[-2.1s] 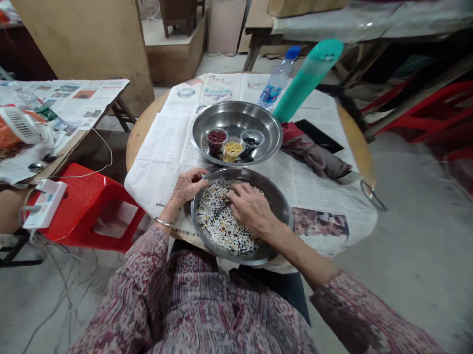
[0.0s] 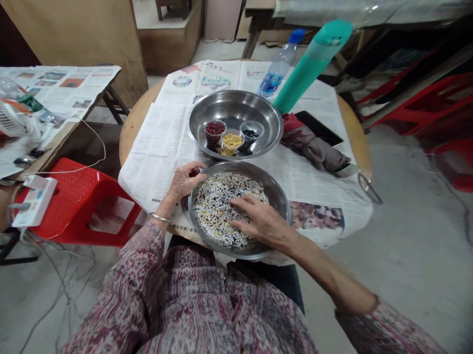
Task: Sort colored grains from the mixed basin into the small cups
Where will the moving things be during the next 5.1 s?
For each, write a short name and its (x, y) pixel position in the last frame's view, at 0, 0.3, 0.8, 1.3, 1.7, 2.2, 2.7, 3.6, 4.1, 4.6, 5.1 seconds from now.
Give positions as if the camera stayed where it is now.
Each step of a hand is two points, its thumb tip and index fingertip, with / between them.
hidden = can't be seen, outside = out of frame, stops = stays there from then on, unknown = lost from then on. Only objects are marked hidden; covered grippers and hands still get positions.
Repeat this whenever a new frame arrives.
right hand: (234, 215)/(226, 205) (216, 211)/(209, 213) (240, 199)/(230, 199) (203, 217)/(202, 209) (235, 226)/(227, 228) (245, 193)/(236, 185) (209, 221)/(199, 222) (202, 224)/(196, 202) (214, 206)/(207, 188) (236, 226)/(227, 214) (229, 190)/(224, 186)

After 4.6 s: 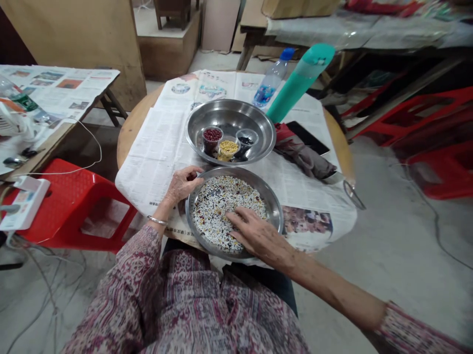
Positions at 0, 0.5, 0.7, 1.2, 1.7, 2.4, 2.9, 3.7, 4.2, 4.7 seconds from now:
right hand: (233, 229)/(224, 218) (226, 194)/(221, 190) (227, 209)/(224, 201) (208, 215)/(204, 213) (225, 236)/(221, 222) (207, 195)/(208, 188) (228, 240)/(224, 245) (210, 212)/(202, 211) (233, 213)/(221, 212) (229, 213)/(217, 207)

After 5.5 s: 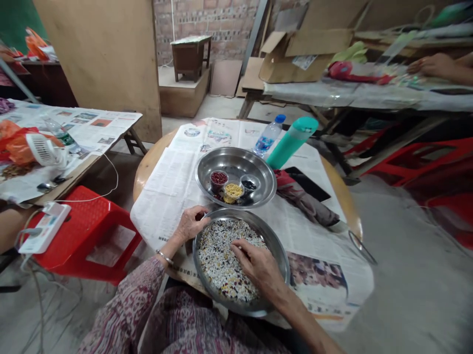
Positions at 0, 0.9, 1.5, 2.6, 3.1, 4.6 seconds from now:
mixed white, black and yellow grains: (229, 260) (232, 258) (232, 258) (234, 257) (237, 253) (245, 256)
left hand: (208, 219)/(210, 216) (209, 220)/(209, 218) (209, 219)/(209, 218) (210, 218)/(208, 217) (209, 217)/(210, 212) (227, 293)/(240, 299)
right hand: (233, 246)/(229, 248) (232, 189)/(230, 191) (229, 228)/(226, 231) (243, 239)/(236, 232) (235, 267)/(223, 262) (261, 281)/(253, 277)

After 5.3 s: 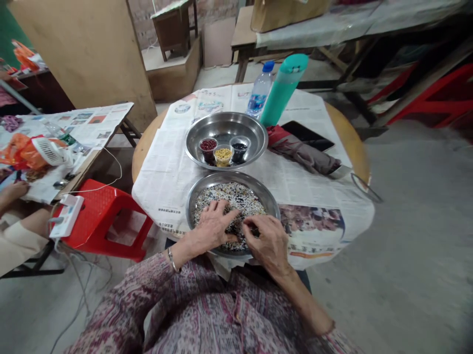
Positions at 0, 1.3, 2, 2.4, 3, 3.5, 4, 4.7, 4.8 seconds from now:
left hand: (235, 234)/(237, 214) (220, 219)/(222, 206) (252, 207)/(255, 195) (244, 199)/(250, 197) (233, 223)/(231, 221) (242, 226)/(248, 227) (235, 221)/(235, 224) (239, 210)/(245, 211) (245, 225)/(247, 226)
right hand: (246, 222)/(243, 225) (260, 223)/(254, 225) (259, 223)/(253, 225) (259, 223)/(254, 224) (263, 225)/(258, 229) stops

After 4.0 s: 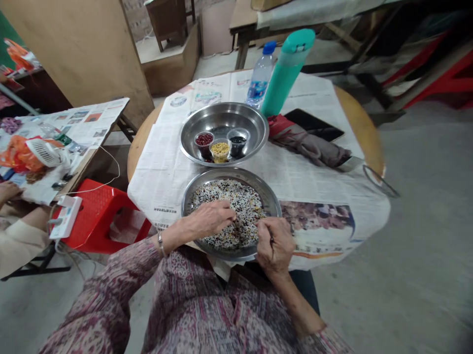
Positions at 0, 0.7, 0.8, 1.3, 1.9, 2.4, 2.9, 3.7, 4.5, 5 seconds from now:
left hand: (233, 221)/(233, 224) (237, 209)/(243, 209) (243, 225)/(245, 226) (223, 208)/(228, 202) (213, 201)/(218, 204) (236, 215)/(243, 209) (231, 221)/(239, 224) (221, 222)/(222, 207) (249, 233)/(262, 216) (223, 224)/(220, 204)

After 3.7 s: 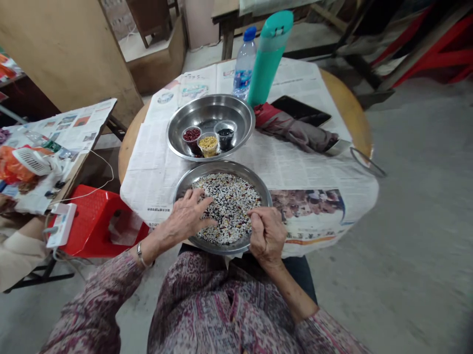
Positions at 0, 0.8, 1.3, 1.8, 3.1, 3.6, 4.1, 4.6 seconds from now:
left hand: (213, 217)/(213, 202) (241, 226)/(253, 207) (216, 219)/(212, 199) (218, 196)/(227, 196) (222, 127)/(223, 132) (224, 129)/(224, 134) (224, 222)/(218, 228) (224, 199)/(223, 182)

